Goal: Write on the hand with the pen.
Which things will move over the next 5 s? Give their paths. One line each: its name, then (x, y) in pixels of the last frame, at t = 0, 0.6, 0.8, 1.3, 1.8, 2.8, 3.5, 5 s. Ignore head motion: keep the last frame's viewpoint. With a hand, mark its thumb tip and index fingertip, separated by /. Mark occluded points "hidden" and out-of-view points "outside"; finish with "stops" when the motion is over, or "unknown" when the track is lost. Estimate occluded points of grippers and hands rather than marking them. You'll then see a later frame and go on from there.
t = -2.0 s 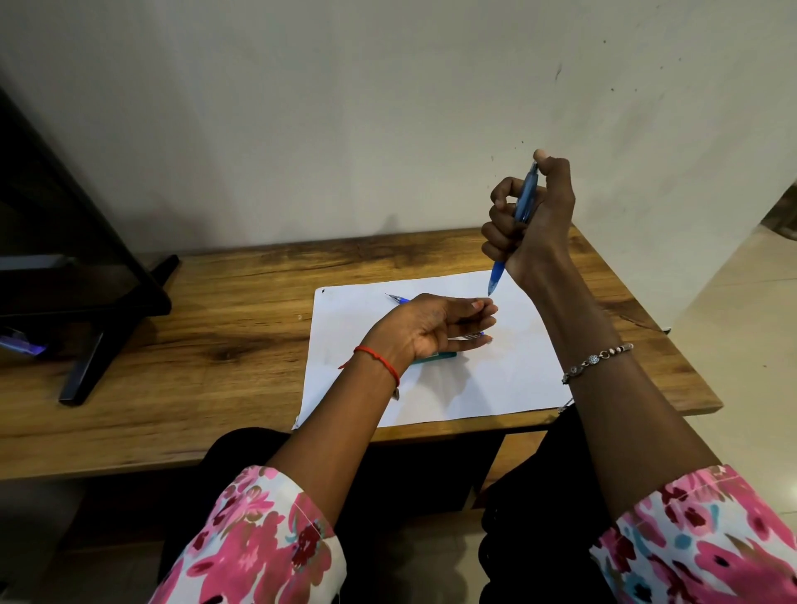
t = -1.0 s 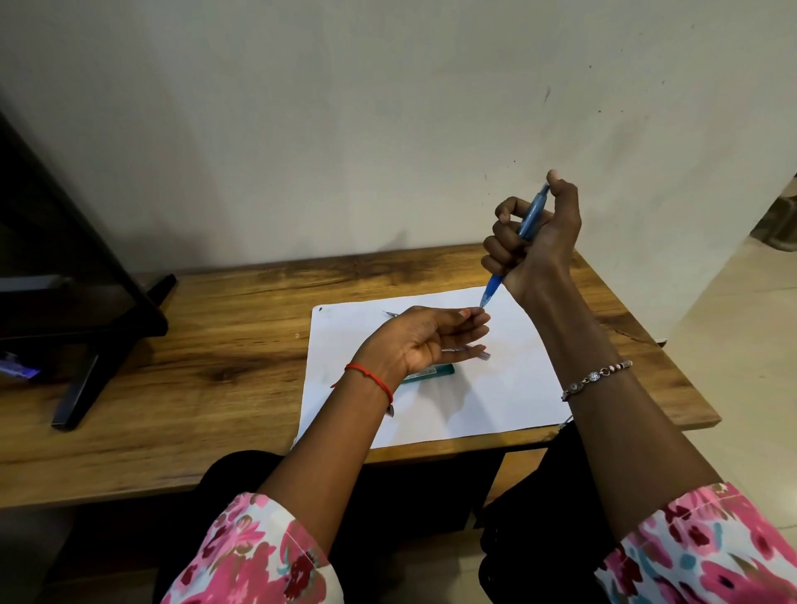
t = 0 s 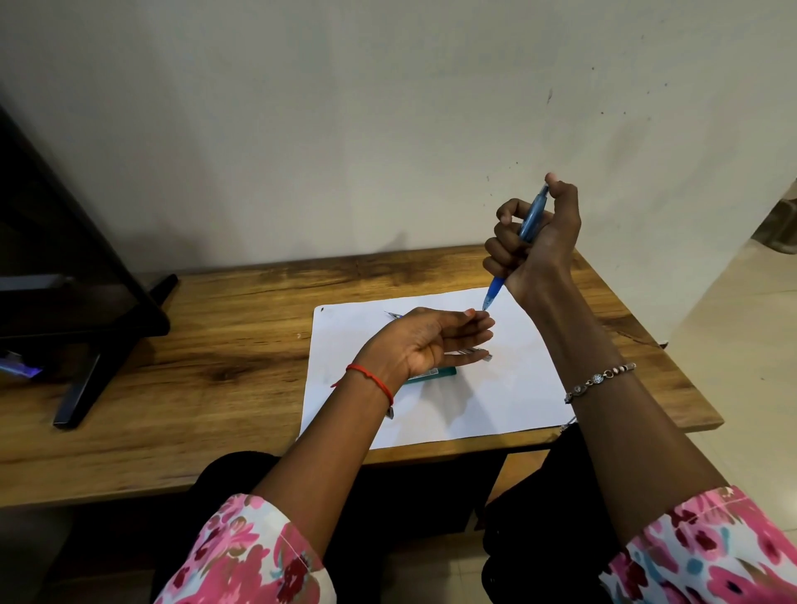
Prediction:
light blue mechanical pencil: (517, 247) (518, 246) (515, 249) (514, 247) (512, 250) (486, 246) (492, 247) (513, 254)
left hand: (473, 319)/(486, 326) (472, 319)/(485, 326) (473, 319)/(486, 327) (471, 319)/(484, 326) (471, 317)/(485, 325) (454, 300)/(466, 304) (421, 271)/(442, 283) (473, 326)/(489, 329)
right hand: (542, 183)/(508, 228) (549, 178)/(503, 228) (536, 182)/(504, 228) (535, 182)/(500, 228) (534, 182)/(499, 227) (475, 233)/(471, 238) (490, 238)/(504, 230) (541, 186)/(525, 246)

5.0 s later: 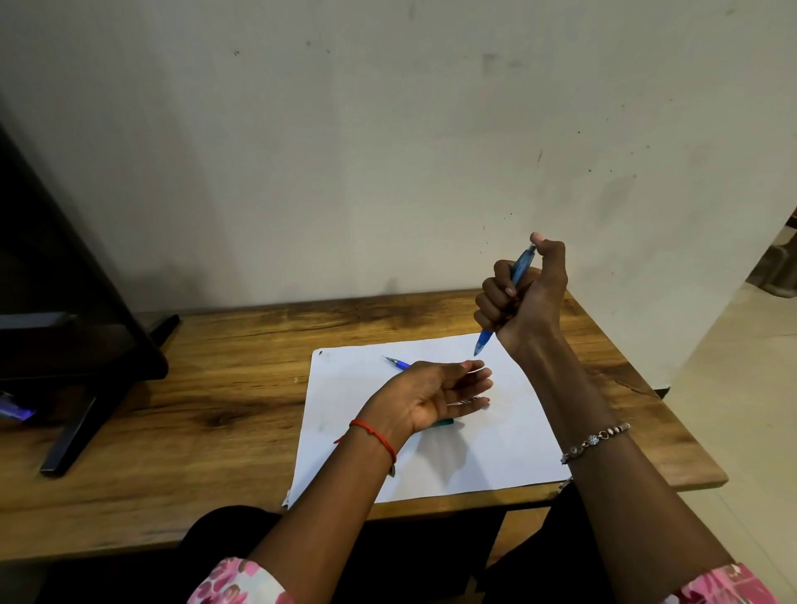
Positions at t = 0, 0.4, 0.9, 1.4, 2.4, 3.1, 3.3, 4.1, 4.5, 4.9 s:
light blue mechanical pencil: (506, 300) (509, 298) (511, 295) (512, 297) (508, 297) (521, 294) (518, 296) (515, 292) (506, 294) (504, 296)
right hand: (530, 237)/(517, 294) (536, 235)/(519, 292) (540, 229)/(519, 293) (534, 233)/(517, 293) (530, 231)/(514, 289) (571, 249)/(537, 284) (567, 251)/(539, 284) (542, 231)/(519, 283) (518, 231)/(502, 284) (517, 233)/(498, 286)

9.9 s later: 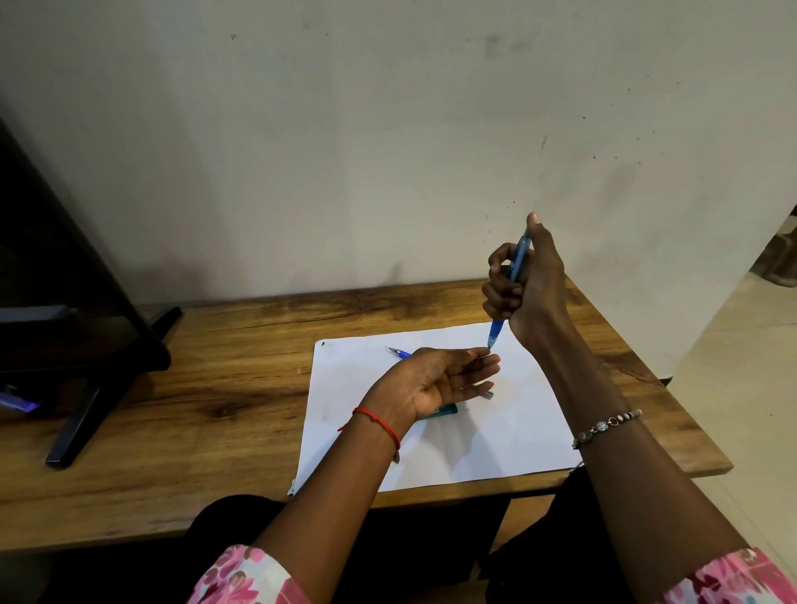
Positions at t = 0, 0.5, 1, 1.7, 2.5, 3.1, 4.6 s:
light blue mechanical pencil: (508, 290) (506, 287) (517, 284) (523, 281) (525, 283) (525, 283) (517, 288)
left hand: (476, 361)/(490, 362) (483, 343)/(493, 352) (475, 343)/(489, 356) (478, 347)/(490, 358) stops
right hand: (529, 218)/(499, 274) (537, 216)/(508, 290) (541, 218)/(524, 287) (551, 214)/(529, 287) (552, 217)/(526, 285) (554, 216)/(519, 280) (536, 220)/(498, 276)

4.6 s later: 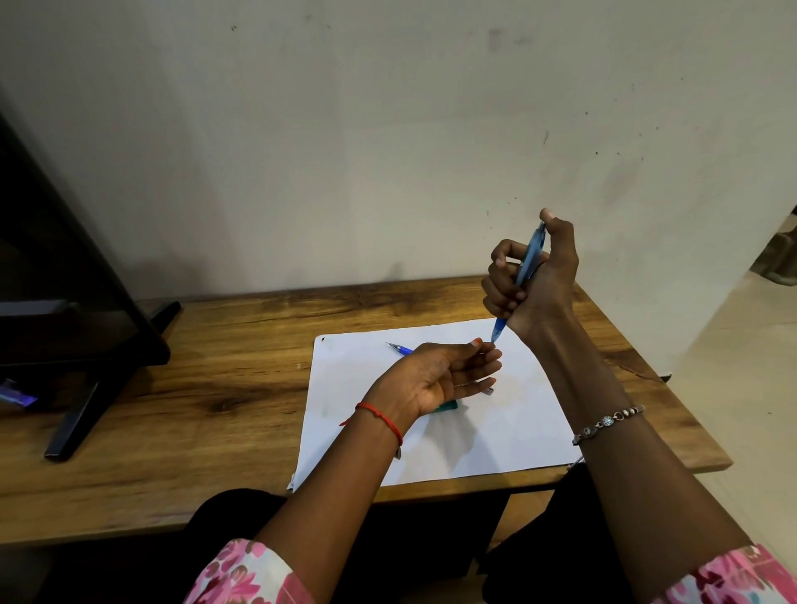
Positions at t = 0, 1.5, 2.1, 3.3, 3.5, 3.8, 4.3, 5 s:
light blue mechanical pencil: (519, 283) (476, 288) (500, 281) (499, 293) (500, 290) (503, 289) (507, 292) (512, 288)
left hand: (479, 349)/(492, 356) (395, 289)/(416, 299) (402, 302)/(421, 310) (461, 353)/(480, 359) (465, 356)/(483, 362) (471, 356)/(487, 361) (465, 366)/(485, 366) (470, 369)/(485, 368)
right hand: (539, 214)/(500, 270) (478, 286)/(475, 289) (504, 275)/(498, 276) (511, 227)/(501, 267) (513, 225)/(499, 262) (517, 223)/(501, 261) (529, 226)/(510, 261) (533, 222)/(512, 258)

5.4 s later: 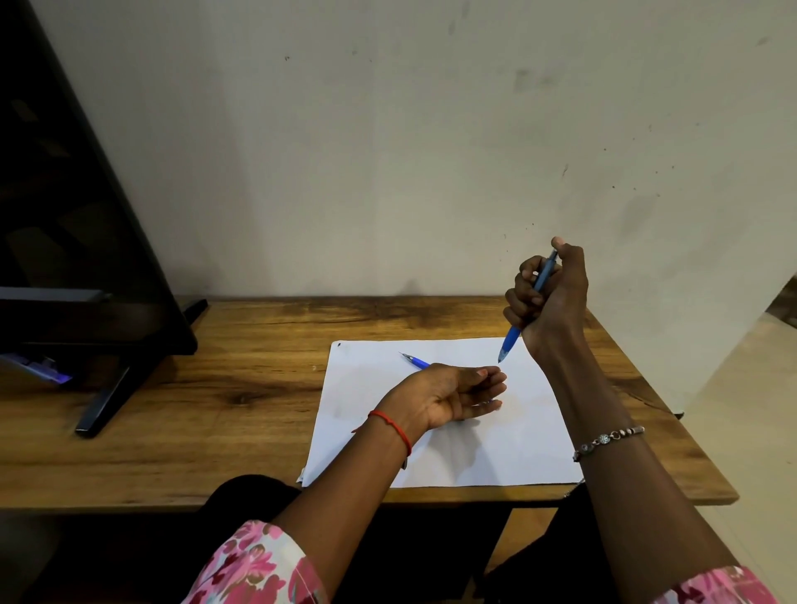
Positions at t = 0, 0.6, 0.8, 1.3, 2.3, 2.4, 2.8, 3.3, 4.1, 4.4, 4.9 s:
left hand: (484, 383)/(498, 382) (482, 386)/(498, 386) (483, 387)/(499, 388) (493, 369)/(503, 377) (489, 372)/(501, 382) (488, 371)/(501, 382) (489, 373)/(500, 382) stops
right hand: (549, 245)/(529, 278) (548, 250)/(530, 281) (548, 252)/(529, 282) (545, 246)/(515, 290) (564, 240)/(520, 295) (560, 240)/(513, 293) (559, 241)/(511, 291) (557, 243)/(510, 289) (555, 238)/(513, 293) (558, 242)/(517, 304) (556, 251)/(537, 303)

